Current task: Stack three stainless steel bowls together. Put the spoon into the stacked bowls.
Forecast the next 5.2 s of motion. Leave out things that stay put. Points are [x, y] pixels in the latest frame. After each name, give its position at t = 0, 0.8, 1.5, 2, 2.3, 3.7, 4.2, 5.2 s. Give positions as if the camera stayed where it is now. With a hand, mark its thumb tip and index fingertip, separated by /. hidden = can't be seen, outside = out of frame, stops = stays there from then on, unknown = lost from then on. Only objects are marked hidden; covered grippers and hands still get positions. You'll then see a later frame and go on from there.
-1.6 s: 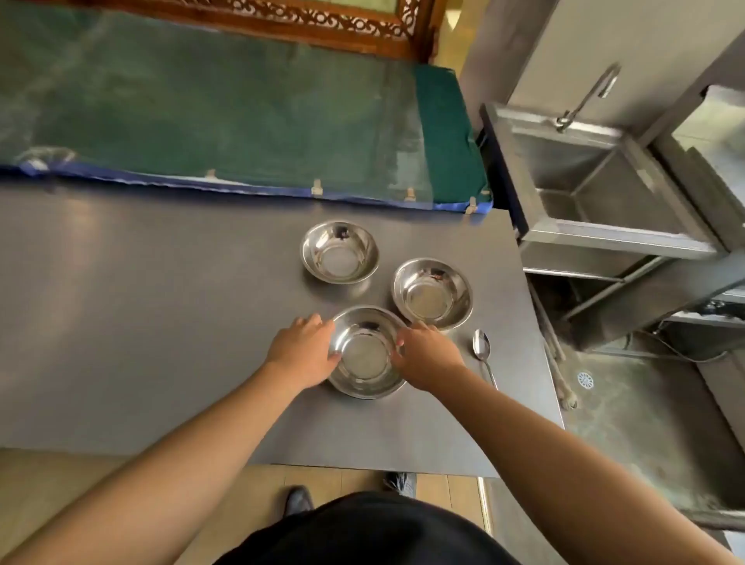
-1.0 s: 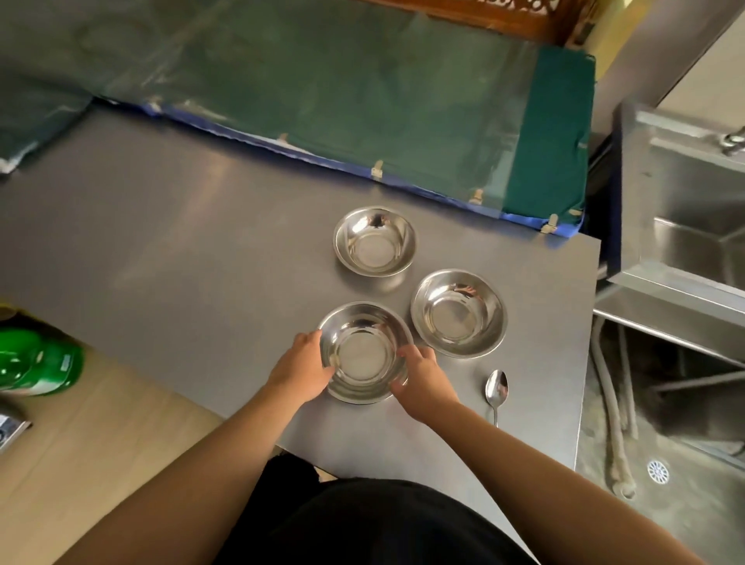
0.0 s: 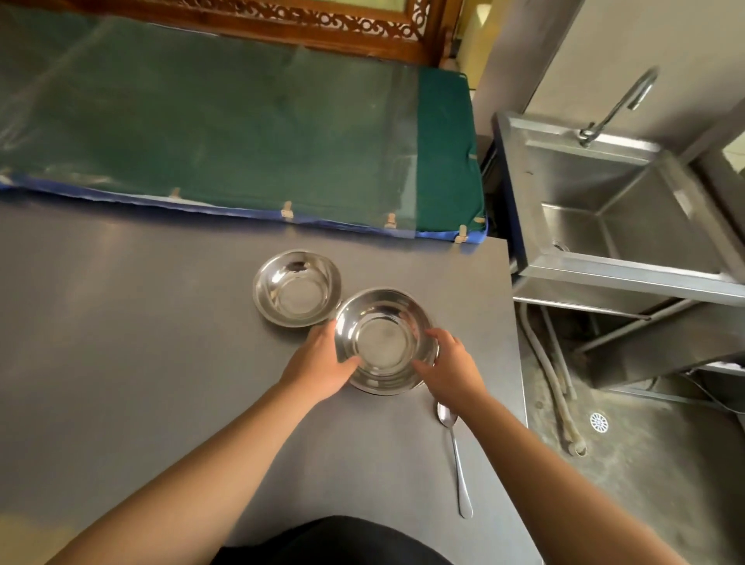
stainless steel bowl: [383, 340] [398, 341] [389, 335] [317, 288] [298, 284] [349, 350] [366, 390] [356, 414]
stainless steel bowl: [396, 344] [396, 344] [389, 339] [318, 292] [298, 287] hidden hidden hidden
stainless steel bowl: [298, 289] [298, 289] [298, 289] [298, 289] hidden [349, 353] [366, 393] hidden
metal spoon: [455, 454] [455, 454] [455, 454] [455, 454] [455, 454] [447, 426] [451, 413] [363, 430]
left hand: [359, 357]/[342, 318] [374, 348]/[357, 323] [362, 323]/[354, 323] [285, 278]/[280, 282] [267, 278]/[264, 278] [307, 365]/[315, 343] [322, 401]/[333, 379] [312, 435]/[316, 407]
right hand: [414, 360]/[427, 332] [430, 363]/[437, 338] [423, 346]/[433, 329] [354, 299]/[363, 277] [332, 296]/[341, 273] [448, 435]/[458, 431] [450, 420]/[452, 422] [380, 422]/[379, 422]

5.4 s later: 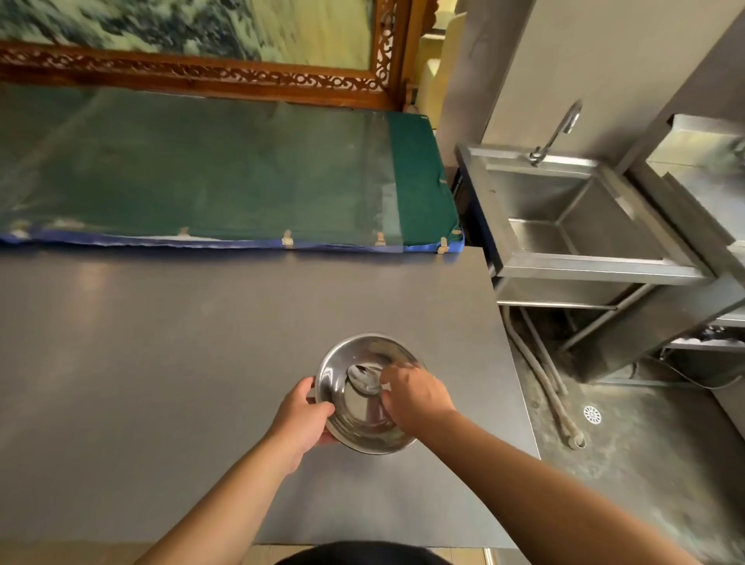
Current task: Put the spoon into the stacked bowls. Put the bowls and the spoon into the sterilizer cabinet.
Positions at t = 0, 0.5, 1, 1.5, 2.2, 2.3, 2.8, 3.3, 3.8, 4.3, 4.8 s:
stainless steel bowl: [368, 394] [404, 417] outside outside hidden hidden hidden hidden hidden hidden hidden
metal spoon: [375, 384] [406, 441] outside hidden hidden hidden hidden hidden hidden hidden hidden
left hand: [329, 409]/[331, 382] [351, 415]/[361, 390] [534, 513]/[546, 495] outside unknown
right hand: [387, 396]/[381, 394] [464, 430]/[477, 406] outside outside unknown

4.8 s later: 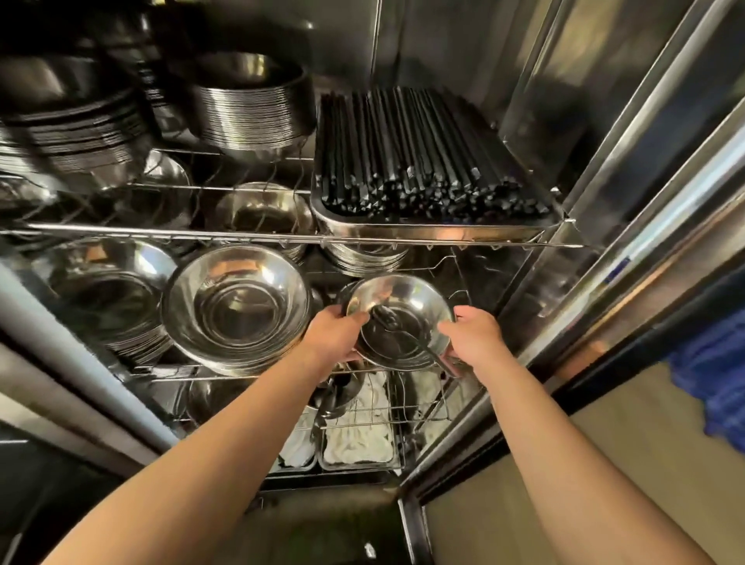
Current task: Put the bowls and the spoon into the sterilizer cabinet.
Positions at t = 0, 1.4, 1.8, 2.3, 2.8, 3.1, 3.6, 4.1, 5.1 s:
metal spoon: [413, 338] [393, 325] [378, 362] [351, 391] [348, 375] [346, 373] hidden hidden hidden
left hand: [366, 314]/[349, 309] [321, 415]/[306, 358] [307, 414]/[305, 360] [312, 416]/[303, 362] [312, 419]/[303, 362] [314, 420]/[303, 364] [318, 420]/[304, 361] [362, 388]/[352, 338] [380, 361]/[362, 319]
right hand: [441, 330]/[437, 322] [417, 340]/[409, 339] [399, 375]/[387, 369] [369, 412]/[363, 413] [360, 406]/[356, 401] [353, 403]/[351, 403] [353, 421]/[340, 404] [385, 388]/[389, 372] [391, 372]/[429, 306]

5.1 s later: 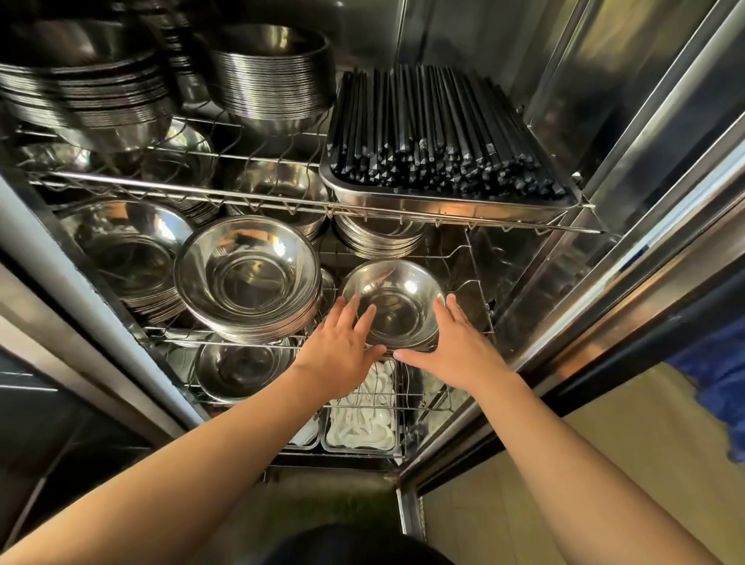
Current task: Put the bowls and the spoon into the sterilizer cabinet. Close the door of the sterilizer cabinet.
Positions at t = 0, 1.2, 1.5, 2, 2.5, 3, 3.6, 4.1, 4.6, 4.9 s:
stainless steel bowl: [392, 303] [378, 303] [379, 303] [376, 308] stops
glass sterilizer cabinet door: [634, 419] [634, 419] [634, 419] [634, 419] [634, 419] [634, 419] outside outside outside [401, 501]
left hand: [382, 342]/[368, 299] [384, 349]/[371, 298] [382, 351]/[372, 301] [390, 323]/[387, 278] outside/[595, 485] unknown
right hand: [392, 353]/[437, 293] [400, 310]/[424, 282] [399, 318]/[421, 285] [418, 340]/[432, 312] outside unknown

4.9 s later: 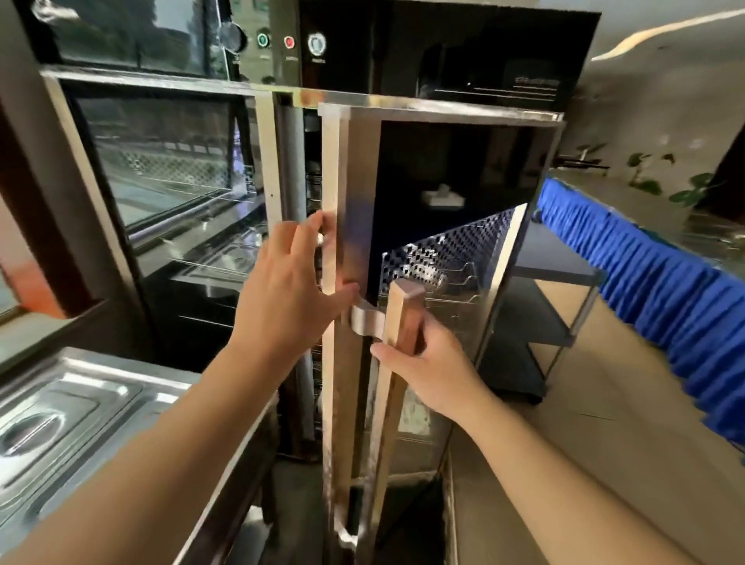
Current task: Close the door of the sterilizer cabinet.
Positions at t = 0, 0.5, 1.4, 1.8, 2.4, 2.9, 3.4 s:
glass sterilizer cabinet door: [425, 320] [430, 277] [432, 261] [427, 258] [420, 254] [419, 255] [430, 267]
left hand: [354, 292]/[321, 219] [284, 225]/[263, 188] [275, 225]/[265, 194] [274, 235]/[273, 204] [277, 236]/[273, 208] [280, 237]/[274, 206] [278, 229]/[269, 205]
right hand: [371, 344]/[383, 327] [285, 274]/[294, 290] [275, 244]/[283, 237] [279, 235]/[289, 239] [287, 234]/[292, 233] [288, 232]/[298, 245] [278, 236]/[289, 231]

